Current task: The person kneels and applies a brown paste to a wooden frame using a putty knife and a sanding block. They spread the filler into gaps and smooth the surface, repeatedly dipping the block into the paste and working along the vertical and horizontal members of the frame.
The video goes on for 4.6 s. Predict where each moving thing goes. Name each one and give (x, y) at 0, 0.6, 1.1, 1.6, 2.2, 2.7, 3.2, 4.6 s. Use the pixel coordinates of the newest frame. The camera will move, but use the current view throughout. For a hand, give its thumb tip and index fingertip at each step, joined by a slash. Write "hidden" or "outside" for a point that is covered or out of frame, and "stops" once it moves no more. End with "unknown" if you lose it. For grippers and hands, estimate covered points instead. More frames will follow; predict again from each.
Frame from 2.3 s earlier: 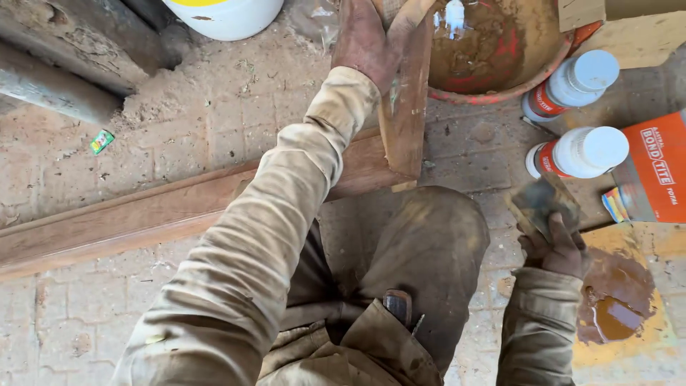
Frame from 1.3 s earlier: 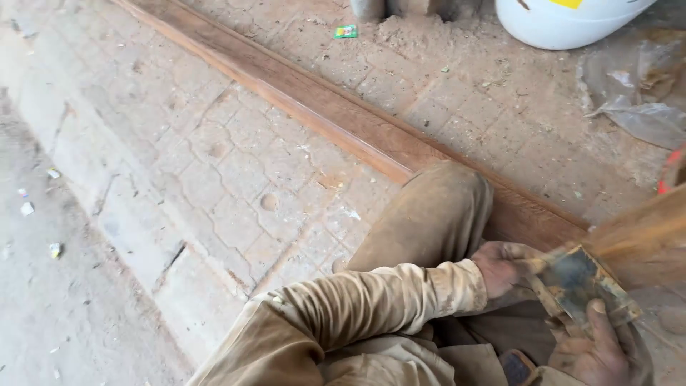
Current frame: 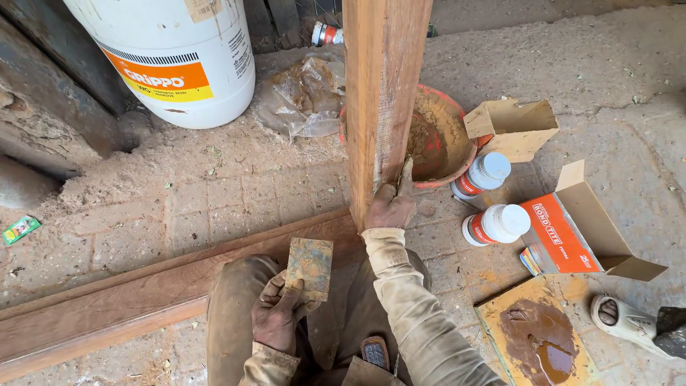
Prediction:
flat metal putty scraper: (309, 268) (310, 258) (336, 232) (358, 219) (394, 28) (400, 30) (405, 31) (378, 28)
flat metal putty scraper: (405, 177) (387, 200) (404, 244) (416, 239) (430, 66) (407, 73) (405, 53) (404, 46)
left hand: (295, 285)/(298, 273) (299, 274)/(300, 264) (325, 252)/(326, 239) (347, 238)/(345, 229) (362, 59)/(357, 50) (370, 65)/(365, 63) (370, 62)/(363, 60) (355, 76)/(350, 64)
right hand: (393, 188)/(410, 159) (400, 214)/(396, 193) (425, 243)/(416, 229) (429, 243)/(429, 232) (436, 111)/(441, 74) (402, 108)/(397, 65) (396, 78)/(398, 38) (401, 75)/(398, 25)

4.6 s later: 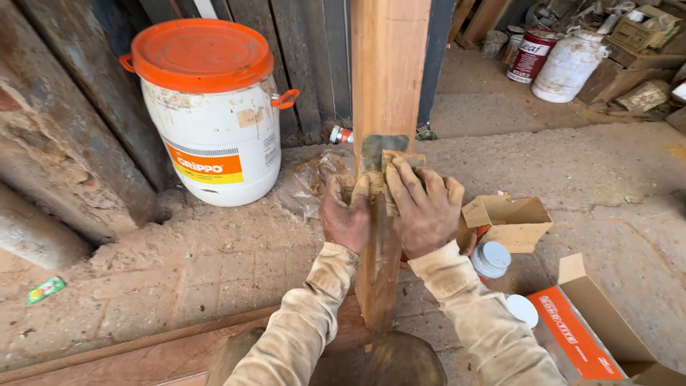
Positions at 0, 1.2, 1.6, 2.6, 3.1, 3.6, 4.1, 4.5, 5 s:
flat metal putty scraper: (381, 157) (380, 142) (424, 139) (401, 131) (390, 130) (382, 130) (380, 145) (379, 135) (394, 129)
flat metal putty scraper: (401, 172) (441, 157) (461, 218) (410, 165) (401, 155) (397, 148) (405, 132) (397, 130) (411, 149)
left hand: (363, 189)/(359, 180) (364, 173)/(357, 170) (421, 177)/(413, 174) (381, 161)/(375, 158) (373, 168)/(371, 163) (370, 172)/(368, 167) (372, 180)/(371, 163) (373, 173)/(372, 157) (372, 167)/(369, 154)
right hand: (399, 191)/(396, 159) (436, 174)/(441, 146) (458, 223)/(463, 206) (411, 195)/(407, 160) (396, 183)/(393, 152) (391, 167)/(391, 142) (399, 148)/(397, 127) (392, 154)/(390, 126) (404, 173)/(403, 142)

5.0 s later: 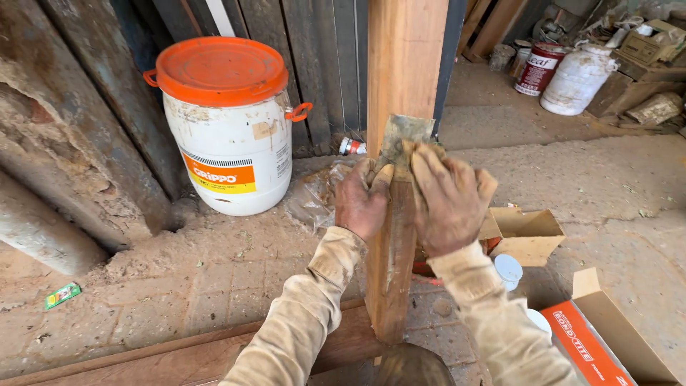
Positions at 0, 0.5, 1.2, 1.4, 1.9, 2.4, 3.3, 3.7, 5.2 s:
flat metal putty scraper: (404, 139) (398, 146) (396, 160) (406, 164) (363, 197) (371, 211) (394, 228) (381, 141) (404, 113)
flat metal putty scraper: (422, 159) (430, 118) (424, 144) (441, 151) (395, 212) (393, 217) (453, 247) (450, 259) (408, 143)
left hand: (382, 177)/(379, 164) (383, 176)/(380, 168) (398, 173)/(379, 154) (384, 181)/(377, 170) (372, 228)/(367, 199) (370, 235)/(379, 241) (378, 243)/(385, 238) (376, 172)/(371, 176) (380, 161)/(371, 145)
right hand: (414, 182)/(414, 152) (426, 151)/(424, 118) (410, 174)/(410, 145) (436, 161)/(442, 136) (407, 223)/(408, 199) (399, 261)/(398, 212) (457, 258)/(450, 253) (459, 264)/(454, 252) (407, 162)/(402, 133)

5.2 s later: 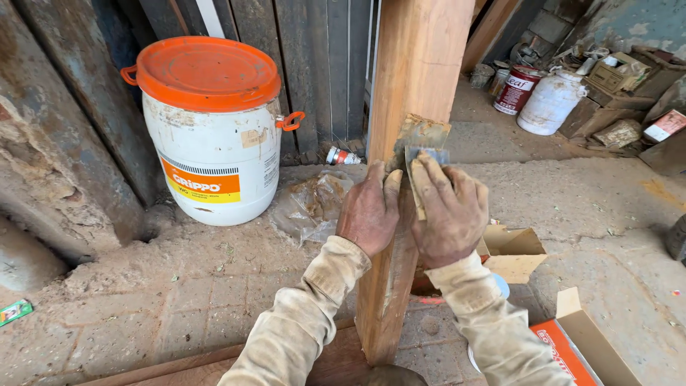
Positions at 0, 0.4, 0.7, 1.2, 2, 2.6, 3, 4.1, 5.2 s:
flat metal putty scraper: (418, 137) (417, 138) (413, 137) (415, 137) (401, 152) (401, 162) (406, 157) (404, 160) (381, 159)
flat metal putty scraper: (426, 169) (427, 166) (429, 164) (424, 159) (426, 145) (430, 152) (433, 151) (417, 203) (456, 238)
left hand: (392, 185)/(382, 168) (394, 189)/(384, 169) (393, 192)/(387, 173) (395, 190)/(390, 177) (392, 190)/(385, 167) (401, 183)/(391, 175) (393, 180)/(384, 175) (385, 198)/(383, 189) (370, 182)/(347, 159)
right hand: (422, 189)/(421, 160) (427, 186)/(424, 153) (428, 191)/(426, 154) (420, 192)/(419, 151) (417, 181)/(414, 149) (420, 189)/(420, 149) (436, 169)/(431, 138) (413, 229)/(411, 196) (455, 250)/(457, 222)

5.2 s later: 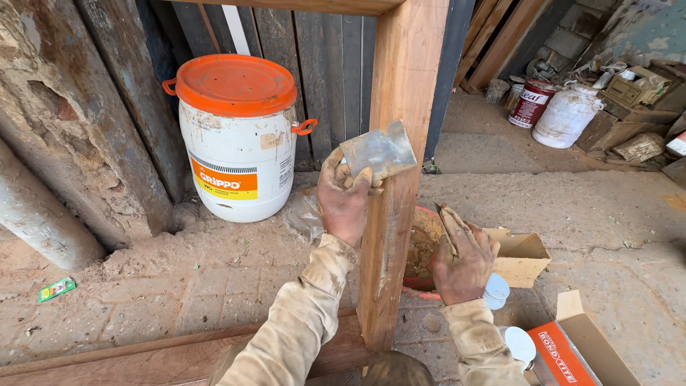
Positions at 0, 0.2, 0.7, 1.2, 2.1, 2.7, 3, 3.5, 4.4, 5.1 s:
flat metal putty scraper: (378, 153) (378, 138) (399, 137) (400, 132) (401, 132) (401, 137) (416, 139) (391, 151) (412, 133) (316, 225)
flat metal putty scraper: (447, 227) (442, 222) (419, 179) (417, 165) (413, 176) (427, 147) (420, 175) (415, 133) (401, 162) (381, 194)
left hand: (367, 173)/(348, 153) (380, 165)/(373, 163) (389, 160)/(386, 167) (391, 169)/(389, 164) (389, 170)/(388, 161) (395, 173)/(391, 164) (401, 172)/(399, 164) (397, 170)/(396, 162) (389, 169)/(387, 161) (317, 245)/(317, 239)
right hand: (446, 239)/(447, 213) (442, 235)/(443, 208) (421, 199)/(419, 165) (413, 189)/(411, 154) (413, 185)/(412, 162) (425, 163)/(420, 136) (417, 183)/(417, 160) (408, 158)/(408, 129) (394, 175)/(390, 150) (387, 199)/(380, 195)

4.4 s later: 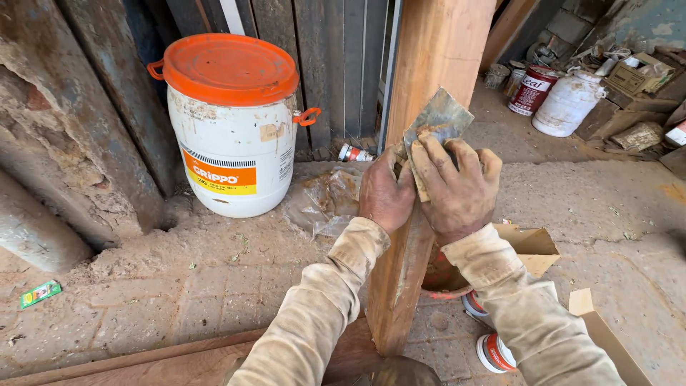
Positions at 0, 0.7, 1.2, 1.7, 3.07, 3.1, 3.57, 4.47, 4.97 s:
flat metal putty scraper: (437, 122) (326, 223) (273, 259) (245, 278) (237, 294) (240, 293) (247, 292) (253, 305) (244, 314)
flat metal putty scraper: (427, 155) (399, 190) (321, 224) (285, 261) (320, 278) (323, 282) (319, 284) (310, 289) (301, 306)
left hand: (410, 163)/(407, 153) (328, 245)/(327, 238) (268, 281)/(259, 275) (245, 297)/(238, 286) (234, 324)/(220, 315) (236, 319)/(225, 312) (247, 312)/(239, 315) (234, 321)/(228, 322) (229, 324)/(224, 328)
right hand: (417, 170)/(416, 142) (406, 195)/(397, 191) (328, 222)/(327, 218) (294, 258)/(293, 258) (321, 286)/(345, 268) (325, 291)/(347, 275) unknown

